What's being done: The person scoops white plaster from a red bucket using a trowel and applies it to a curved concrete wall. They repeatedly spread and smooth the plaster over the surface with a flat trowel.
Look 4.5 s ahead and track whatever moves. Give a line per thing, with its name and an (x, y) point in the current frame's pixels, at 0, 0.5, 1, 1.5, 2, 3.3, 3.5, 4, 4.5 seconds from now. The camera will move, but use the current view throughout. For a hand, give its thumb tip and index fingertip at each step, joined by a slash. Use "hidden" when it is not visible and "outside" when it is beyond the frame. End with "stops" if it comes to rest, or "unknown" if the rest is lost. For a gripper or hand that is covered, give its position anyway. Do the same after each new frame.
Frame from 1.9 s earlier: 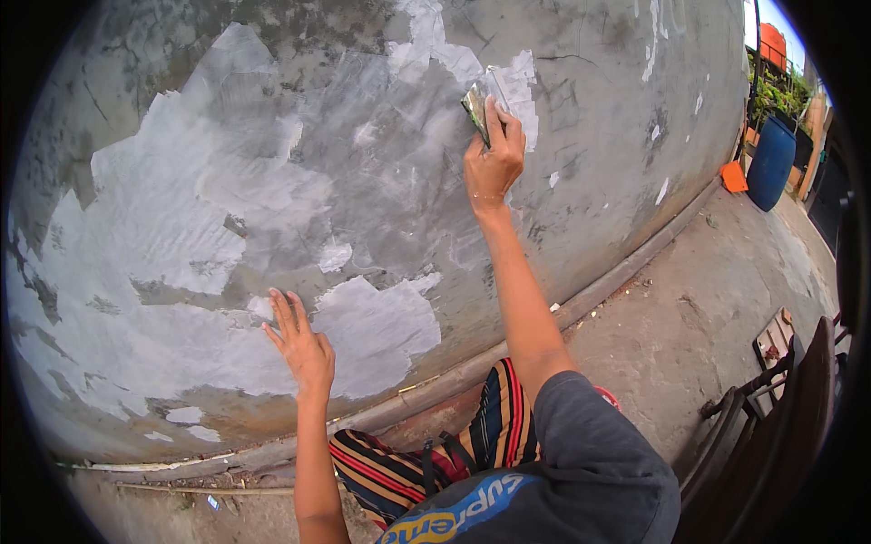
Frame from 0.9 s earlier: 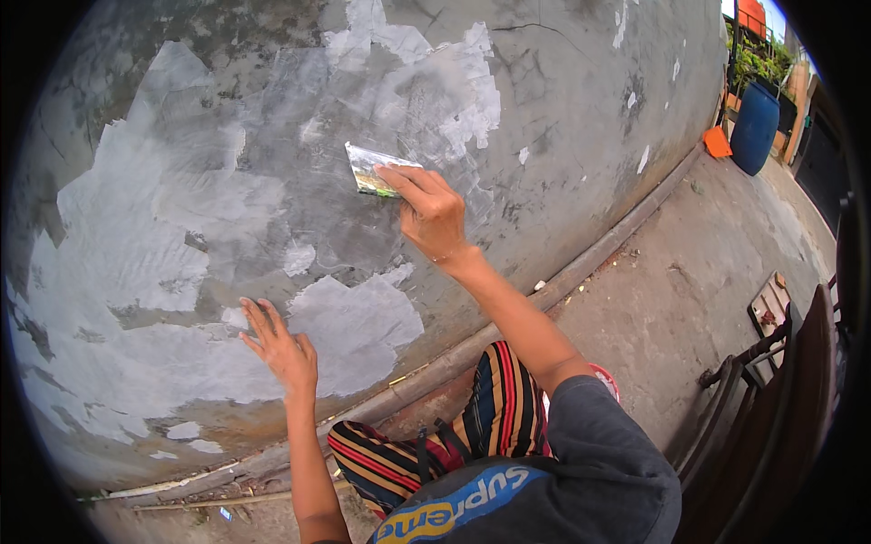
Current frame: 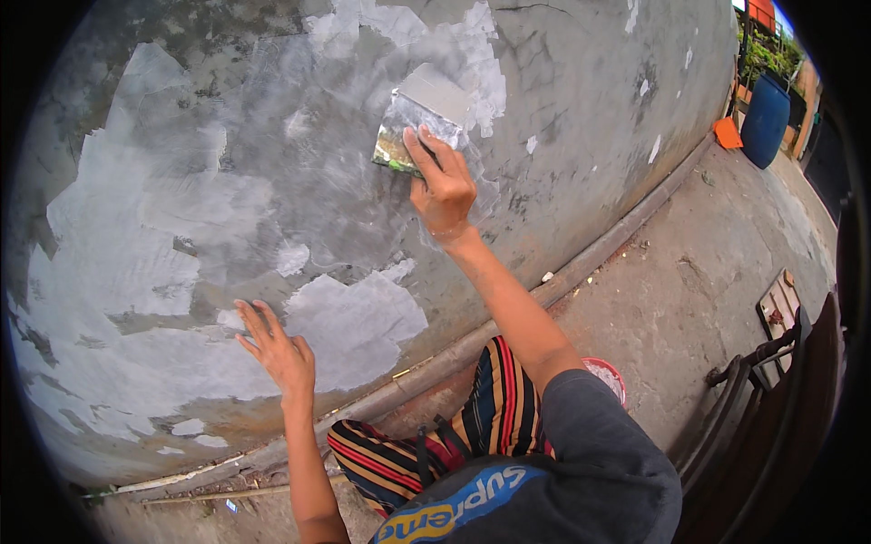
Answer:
flat metal plastering trowel: (412, 133) (486, 75) (350, 239) (366, 169) (496, 226) (570, 84) (547, 90) (592, 71) (552, 81)
left hand: (286, 341)/(255, 300) (281, 343)/(253, 300) (279, 341)/(253, 298) (281, 342)/(254, 300) (275, 342)/(251, 300) (266, 349)/(248, 302) (266, 353)/(246, 304) (265, 358)/(243, 309) unknown
right hand: (425, 167)/(409, 131) (495, 102)/(487, 78) (388, 243)/(358, 222) (392, 191)/(365, 166) (511, 224)/(499, 220) (581, 90)/(580, 83) (561, 97)/(561, 86) (600, 73)/(604, 69) (564, 87)/(568, 81)

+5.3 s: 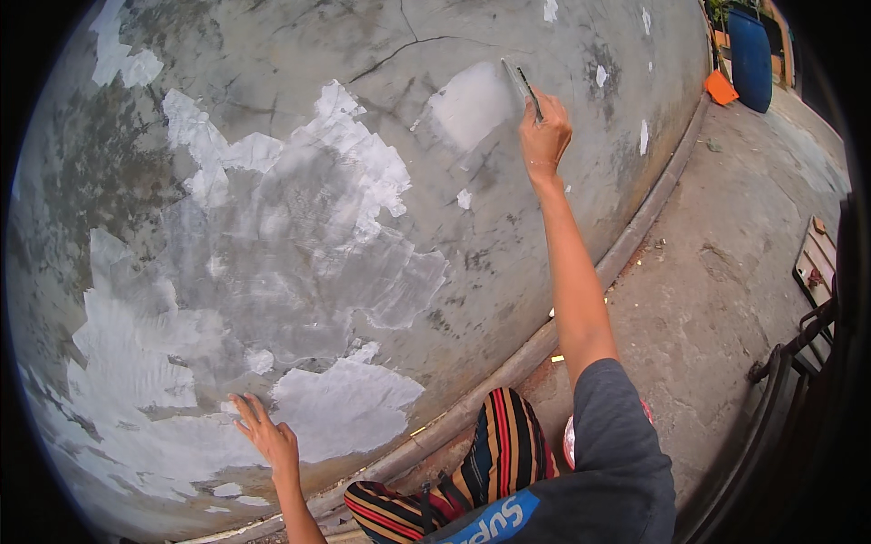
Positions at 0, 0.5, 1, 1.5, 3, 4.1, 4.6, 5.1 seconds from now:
flat metal plastering trowel: (521, 90) (399, 186) (476, 99) (516, 104) (423, 72) (404, 122) (396, 123) (391, 156)
right hand: (531, 101)/(532, 87) (437, 196)/(429, 175) (470, 119)/(476, 102) (509, 119)/(515, 104) (436, 72)/(444, 57) (434, 138)/(413, 110) (426, 129)/(411, 110) (426, 161)/(405, 143)

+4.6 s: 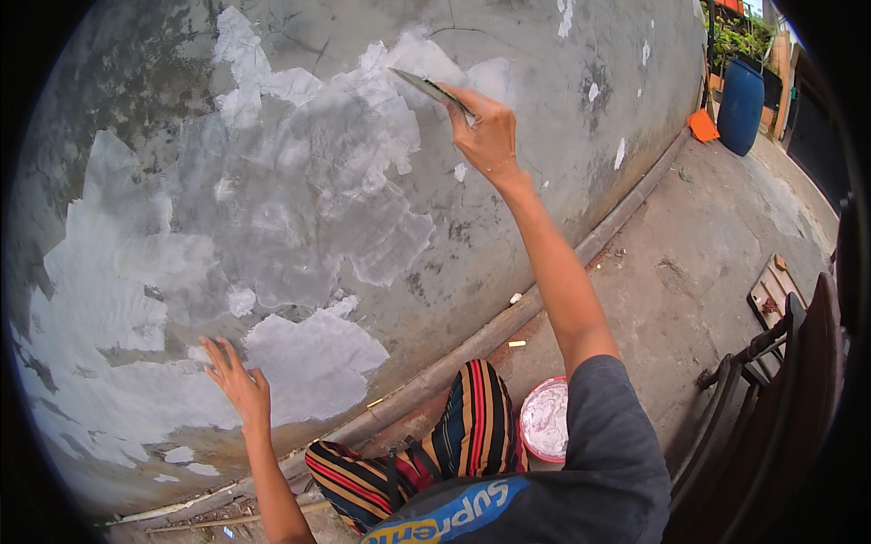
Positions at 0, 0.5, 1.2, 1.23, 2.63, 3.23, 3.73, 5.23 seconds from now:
flat metal plastering trowel: (427, 88) (415, 116) (480, 41) (472, 40) (447, 108) outside (350, 15) (310, 24)
right hand: (452, 99)/(443, 80) (445, 127)/(431, 107) (488, 62)/(489, 48) (487, 60)/(488, 45) (461, 121)/(464, 106) (387, 11)/outside (379, 24)/(366, 5) (331, 23)/(318, 9)

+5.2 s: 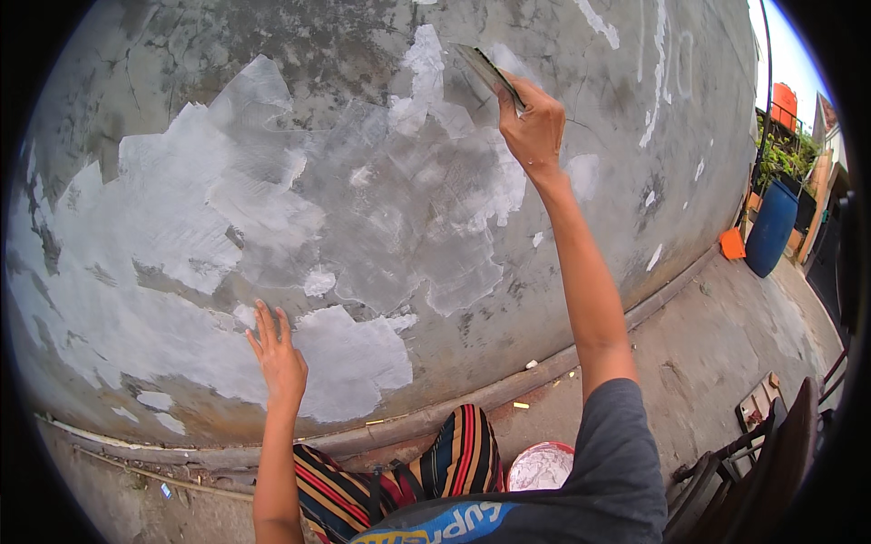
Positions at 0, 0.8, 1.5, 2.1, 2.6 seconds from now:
flat metal plastering trowel: (487, 75) (460, 19) (484, 12) (481, 16) outside
right hand: (504, 83)/(499, 66) (477, 52)/(464, 23) (495, 31)/(489, 13) (488, 38)/(484, 25) outside

